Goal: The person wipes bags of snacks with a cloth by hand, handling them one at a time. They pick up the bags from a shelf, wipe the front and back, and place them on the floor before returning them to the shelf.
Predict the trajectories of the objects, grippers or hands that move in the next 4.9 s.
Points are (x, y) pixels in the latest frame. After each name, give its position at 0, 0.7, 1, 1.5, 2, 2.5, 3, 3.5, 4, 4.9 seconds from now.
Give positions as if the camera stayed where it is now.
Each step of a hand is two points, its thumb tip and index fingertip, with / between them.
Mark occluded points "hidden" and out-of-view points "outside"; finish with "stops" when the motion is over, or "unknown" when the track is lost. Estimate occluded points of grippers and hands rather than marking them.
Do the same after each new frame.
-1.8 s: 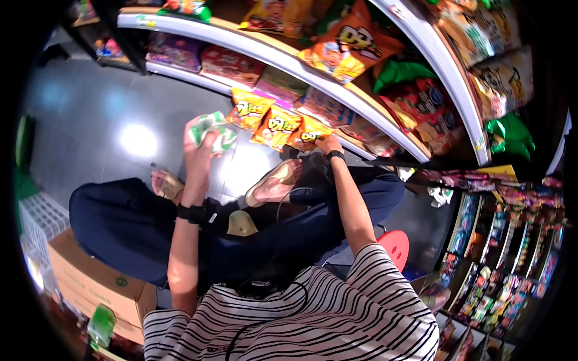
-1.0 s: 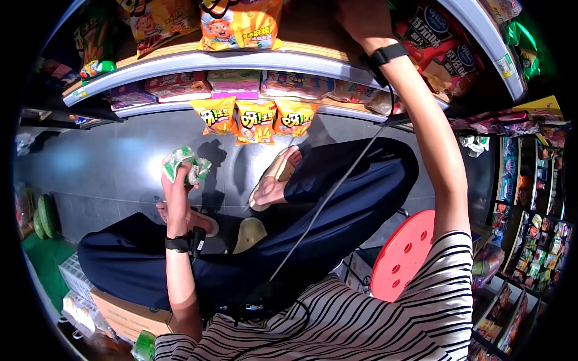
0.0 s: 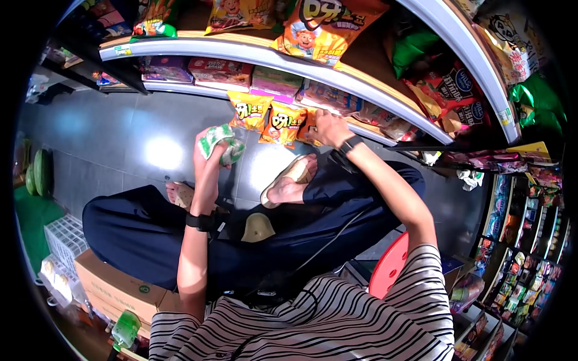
green and white cloth: (221, 144) (215, 138) (240, 153) (243, 160) (254, 161) (256, 162) (258, 165) (246, 167) (250, 162) (226, 151)
orange snack bag: (312, 126) (310, 145) (285, 148) (285, 145) (393, 92) (403, 56) (396, 51) (388, 45) (377, 39) (392, 17)
left hand: (223, 139)/(217, 127) (223, 140)/(214, 121) (250, 166)/(251, 130) (268, 176)/(253, 135) (264, 172)/(255, 136) (263, 173)/(258, 141) (264, 175)/(263, 146) (253, 173)/(251, 146) (255, 169)/(253, 140) (232, 149)/(225, 132)
right hand: (313, 128)/(324, 114) (319, 143)/(317, 122) (299, 140)/(296, 105) (275, 177)/(324, 92) (397, 104)/(392, 60) (411, 53)/(407, 46) (387, 15)/(408, 13) (384, 22)/(417, 14) (383, 47)/(399, 24) (297, 125)/(299, 110)

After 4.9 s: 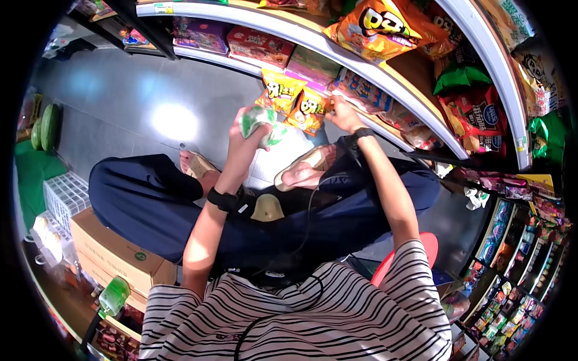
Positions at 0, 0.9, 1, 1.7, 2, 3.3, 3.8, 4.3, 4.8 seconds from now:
green and white cloth: (262, 125) (256, 118) (261, 125) (294, 141) (269, 137) (263, 136) (231, 123) (250, 120) (253, 128)
orange snack bag: (308, 111) (283, 146) (291, 151) (293, 167) (306, 103) (299, 132) (275, 105) (273, 142) (283, 104)
left hand: (269, 123)/(263, 106) (262, 123)/(252, 100) (265, 126)/(257, 105) (295, 155)/(301, 128) (272, 148)/(272, 126) (280, 151)/(270, 123) (257, 123)/(241, 102) (258, 126)/(247, 114) (273, 134)/(254, 107)
right hand: (326, 114)/(330, 100) (301, 124)/(300, 117) (306, 112)/(306, 110) (304, 120)/(302, 119) (333, 86)/(334, 91) (318, 102)/(312, 114) (289, 117)/(285, 94) (264, 148)/(261, 123) (285, 113)/(287, 92)

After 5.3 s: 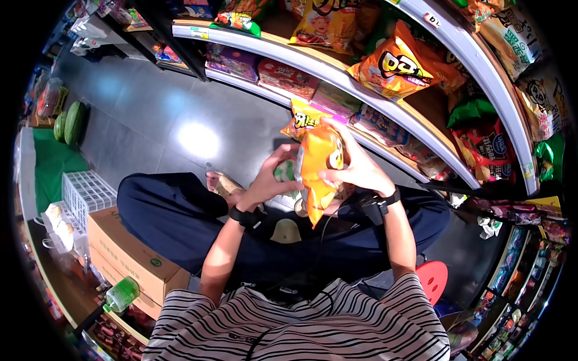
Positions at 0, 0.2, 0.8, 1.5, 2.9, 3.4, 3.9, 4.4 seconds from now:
green and white cloth: (288, 174) (299, 185) (307, 191) (303, 188) (244, 143) (272, 164) (250, 169) (278, 163)
orange snack bag: (321, 169) (399, 187) (451, 101) (446, 93) stops
orange snack bag: (303, 119) (303, 119) (303, 119) (303, 119) (269, 178) (325, 127) (278, 181) (280, 185)
left hand: (303, 184)/(300, 146) (309, 192)/(313, 167) (316, 189)/(321, 176) (311, 185)/(318, 173) (254, 147)/(239, 130) (276, 165)/(269, 148) (248, 141)/(257, 135) (274, 149)/(273, 142)
right hand: (324, 172)/(327, 120) (392, 181)/(383, 130) (435, 102)/(488, 106) (438, 102)/(457, 108) (268, 169)/(267, 155) (337, 121)/(334, 112) (293, 169)/(298, 147) (286, 187)/(293, 156)

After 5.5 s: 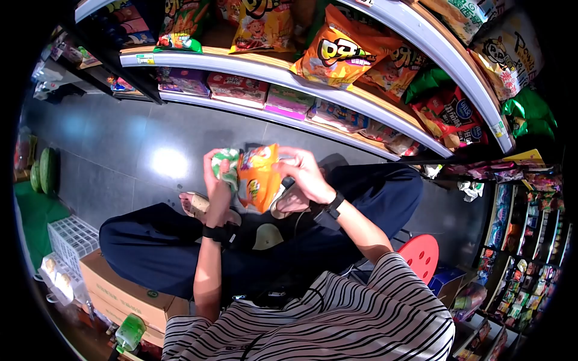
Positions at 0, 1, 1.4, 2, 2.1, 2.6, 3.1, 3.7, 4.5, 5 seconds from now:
green and white cloth: (226, 166) (244, 208) (257, 213) (265, 203) (265, 203) (264, 201) (267, 201) (258, 199) (255, 200) (251, 186)
orange snack bag: (258, 178) (267, 162) (302, 162) (400, 81) (400, 75) (401, 76) stops
orange snack bag: (341, 52) (341, 52) (341, 52) (341, 52) (341, 52) (341, 52) (341, 52) (331, 31) (339, 39) (339, 42)
left hand: (226, 156)/(223, 149) (241, 184)/(256, 174) (255, 181)/(267, 175) (269, 177)/(278, 176) (270, 177)/(277, 177) (269, 176)/(275, 177) (270, 177)/(275, 178) (258, 175)/(264, 176) (257, 177)/(262, 177) (235, 166)/(250, 165)
right hand: (276, 163)/(270, 149) (299, 175)/(295, 109) (307, 179)/(310, 133) (397, 90)/(410, 93) (395, 89)/(405, 91) (398, 92)/(408, 85) (331, 106)/(326, 76) (318, 74)/(311, 43) (331, 81)/(318, 53) (260, 192)/(246, 156)

